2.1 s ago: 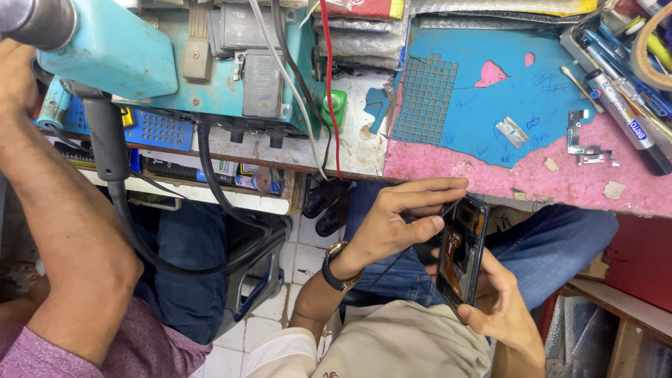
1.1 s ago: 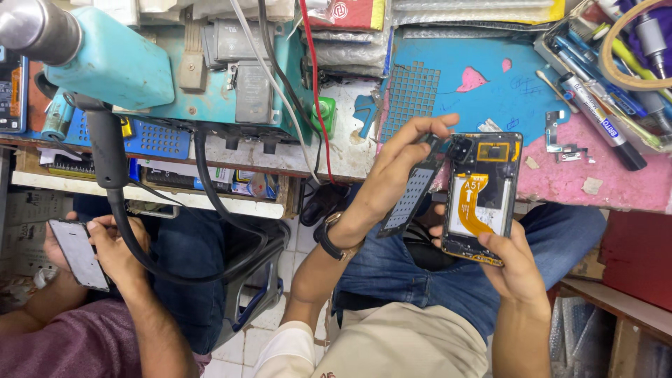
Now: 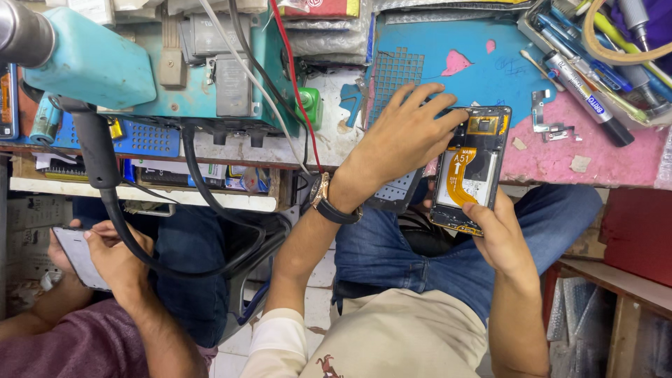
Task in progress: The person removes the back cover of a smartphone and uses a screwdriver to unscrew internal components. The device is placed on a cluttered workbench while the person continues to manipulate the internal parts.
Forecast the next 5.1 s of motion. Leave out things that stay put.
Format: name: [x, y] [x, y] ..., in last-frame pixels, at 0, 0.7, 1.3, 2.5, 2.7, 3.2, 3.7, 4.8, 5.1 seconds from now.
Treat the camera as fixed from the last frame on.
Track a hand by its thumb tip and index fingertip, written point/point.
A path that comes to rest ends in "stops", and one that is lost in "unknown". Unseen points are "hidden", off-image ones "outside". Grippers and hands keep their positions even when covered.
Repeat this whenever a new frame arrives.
opened smartphone with orange flex cable: [471, 170] [479, 188] [510, 193] [462, 132] stops
black phone back cover: [404, 175] [406, 174] [405, 164] [394, 141] [394, 141] [397, 141] [390, 130] [388, 129] [396, 127]
silver razor blade: [472, 122] [472, 122] [472, 122] hidden hidden [488, 119] [496, 117] [487, 114] [498, 108]
left hand: [448, 141]/[460, 121] [441, 112]/[434, 108] [408, 92]/[401, 90] [393, 105]/[410, 70] [399, 102]/[411, 75] [428, 114]/[430, 84] [412, 130]/[413, 98] [416, 115]/[420, 68] [419, 112]/[407, 71]
right hand: [468, 212]/[449, 180] [459, 211]/[446, 176] [496, 218]/[494, 173] [463, 155]/[484, 127] [486, 141]/[486, 119] [486, 130]/[494, 112] [502, 121]/[508, 113] [482, 134]/[485, 123] [493, 135]/[504, 119]

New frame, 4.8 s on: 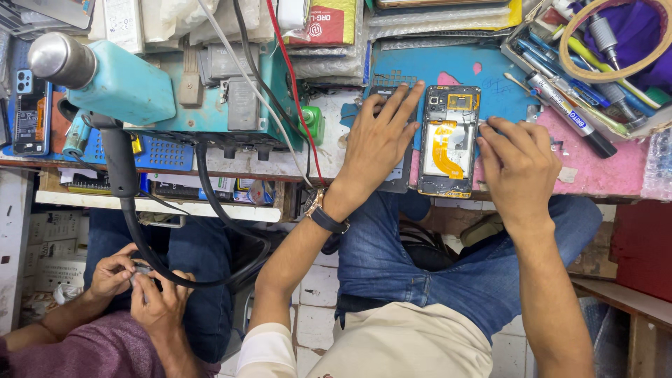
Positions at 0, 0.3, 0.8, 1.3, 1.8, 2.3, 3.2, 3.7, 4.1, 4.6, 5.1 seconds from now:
black phone back cover: [391, 140] [397, 138] [394, 136] [398, 128] [399, 129] [393, 127] stops
roll of masking tape: [615, 35] [615, 35] [615, 35] [615, 35] [658, 29] outside hidden hidden hidden hidden hidden
grey precision screwdriver: [602, 30] [602, 30] [602, 30] [602, 30] [602, 30] [602, 30] [602, 30] [599, 20] [618, 37] [527, 125] [473, 149]
silver razor blade: [483, 125] [494, 119] [514, 117] stops
left hand: [416, 127]/[419, 84] [419, 123]/[407, 86] [410, 166]/[397, 126] [413, 188]/[401, 135] [408, 177]/[385, 132] [408, 179]/[386, 136] [406, 182]/[386, 142] [402, 180]/[382, 141] [401, 181]/[381, 143] [400, 183]/[381, 146] [418, 190]/[414, 161]
right hand: [480, 144]/[483, 133] [491, 145]/[501, 130] [453, 197]/[483, 156] [525, 146]/[548, 119] [615, 108]/[617, 104] outside [301, 152]/[301, 145] [157, 242]/[162, 241] [144, 235]/[152, 234] [463, 133]/[498, 107] [451, 169]/[486, 141]

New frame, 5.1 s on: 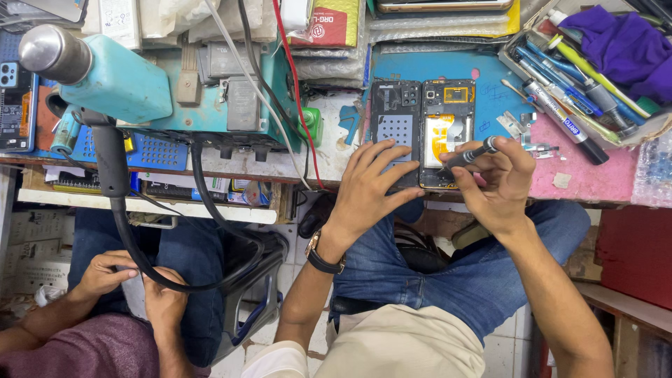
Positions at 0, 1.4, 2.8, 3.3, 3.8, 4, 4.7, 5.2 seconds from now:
grey precision screwdriver: [469, 154] [447, 146] [465, 149] [475, 142] [495, 138] [498, 150] [490, 155] [471, 167]
left hand: [419, 194]/[415, 165] [423, 182]/[419, 161] [433, 186]/[429, 156] [435, 175]/[430, 157] [435, 163]/[434, 157] [428, 164]/[427, 154] stops
right hand: [451, 173]/[487, 147] [441, 158]/[452, 143] [471, 156]/[480, 135] [457, 150]/[499, 127] [484, 142]/[527, 126] [484, 149]/[527, 133] [475, 154]/[517, 138] [473, 167]/[478, 158]

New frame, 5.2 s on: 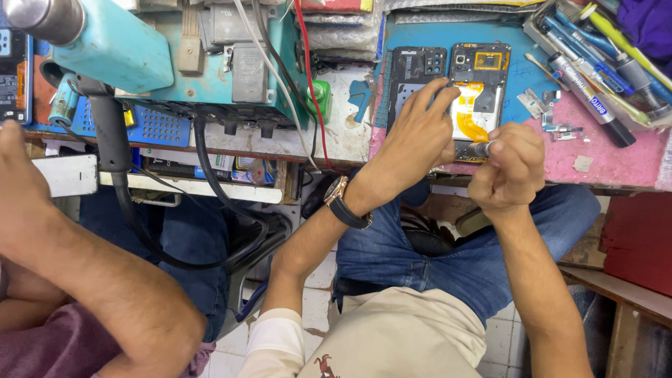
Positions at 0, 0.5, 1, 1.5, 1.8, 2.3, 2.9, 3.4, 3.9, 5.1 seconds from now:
grey precision screwdriver: [482, 150] [492, 143] [496, 138] [495, 138] [493, 138] [500, 140] [519, 143] [517, 144] [516, 145] [508, 136]
left hand: [443, 145]/[439, 130] [435, 134]/[430, 127] [424, 117]/[421, 114] [432, 129]/[435, 114] [449, 159]/[467, 139] [451, 159]/[465, 139] [464, 152]/[466, 139] [463, 150]/[457, 143] [462, 147]/[452, 139] [414, 108]/[410, 96]
right hand: [488, 150]/[496, 140] [491, 148]/[517, 126] [500, 142]/[522, 118] [504, 148]/[517, 121] [510, 153]/[520, 121] [493, 144]/[543, 124] [509, 148]/[555, 136] [507, 150]/[555, 135] [492, 149]/[543, 138] [516, 150]/[540, 119]

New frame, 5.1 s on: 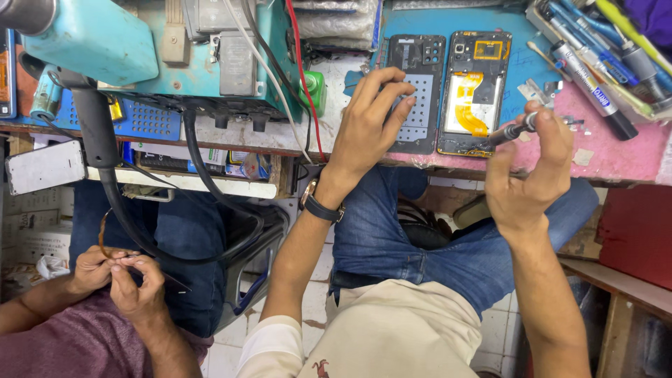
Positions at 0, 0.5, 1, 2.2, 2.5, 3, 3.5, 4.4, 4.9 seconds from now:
grey precision screwdriver: [510, 131] [516, 138] [534, 136] [517, 146] [516, 147] [529, 149] [524, 145] [530, 148] [546, 150]
left hand: [412, 102]/[409, 89] [401, 95]/[395, 80] [410, 111]/[417, 96] [481, 142]/[477, 129] [474, 145]/[472, 135] [437, 113]/[435, 100] [418, 117]/[440, 106] [468, 165]/[483, 152] [482, 164]/[481, 156]
right hand: [518, 145]/[544, 114] [525, 153]/[550, 115] [534, 137]/[592, 118] [528, 159]/[540, 138] [533, 162]/[547, 134] [524, 156]/[560, 133] [536, 160]/[556, 128] [530, 159]/[568, 137] [533, 158]/[596, 146]

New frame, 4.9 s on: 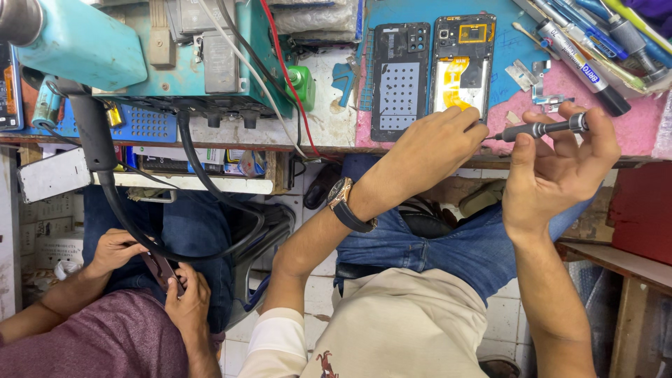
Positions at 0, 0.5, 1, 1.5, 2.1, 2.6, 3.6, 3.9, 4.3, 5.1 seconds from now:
grey precision screwdriver: [538, 129] [575, 153] [563, 184] [571, 188] [590, 189] [578, 188] [570, 191] [526, 150] [493, 143] [490, 142]
left hand: [474, 147]/[473, 139] [483, 143]/[496, 128] [495, 132]/[501, 128] [506, 136]/[510, 133] [478, 142]/[500, 124] [499, 128]/[498, 124] [485, 122]/[489, 105] [403, 117]/[397, 102] [374, 118]/[381, 104] [438, 153]/[452, 130]
right hand: [525, 139]/[589, 121] [549, 162]/[618, 151] [550, 189]/[615, 183] [552, 191]/[613, 187] [564, 190]/[628, 191] [560, 194]/[626, 190] [546, 185]/[615, 182] [503, 163]/[560, 151] [483, 147]/[521, 131] [469, 139]/[511, 120]

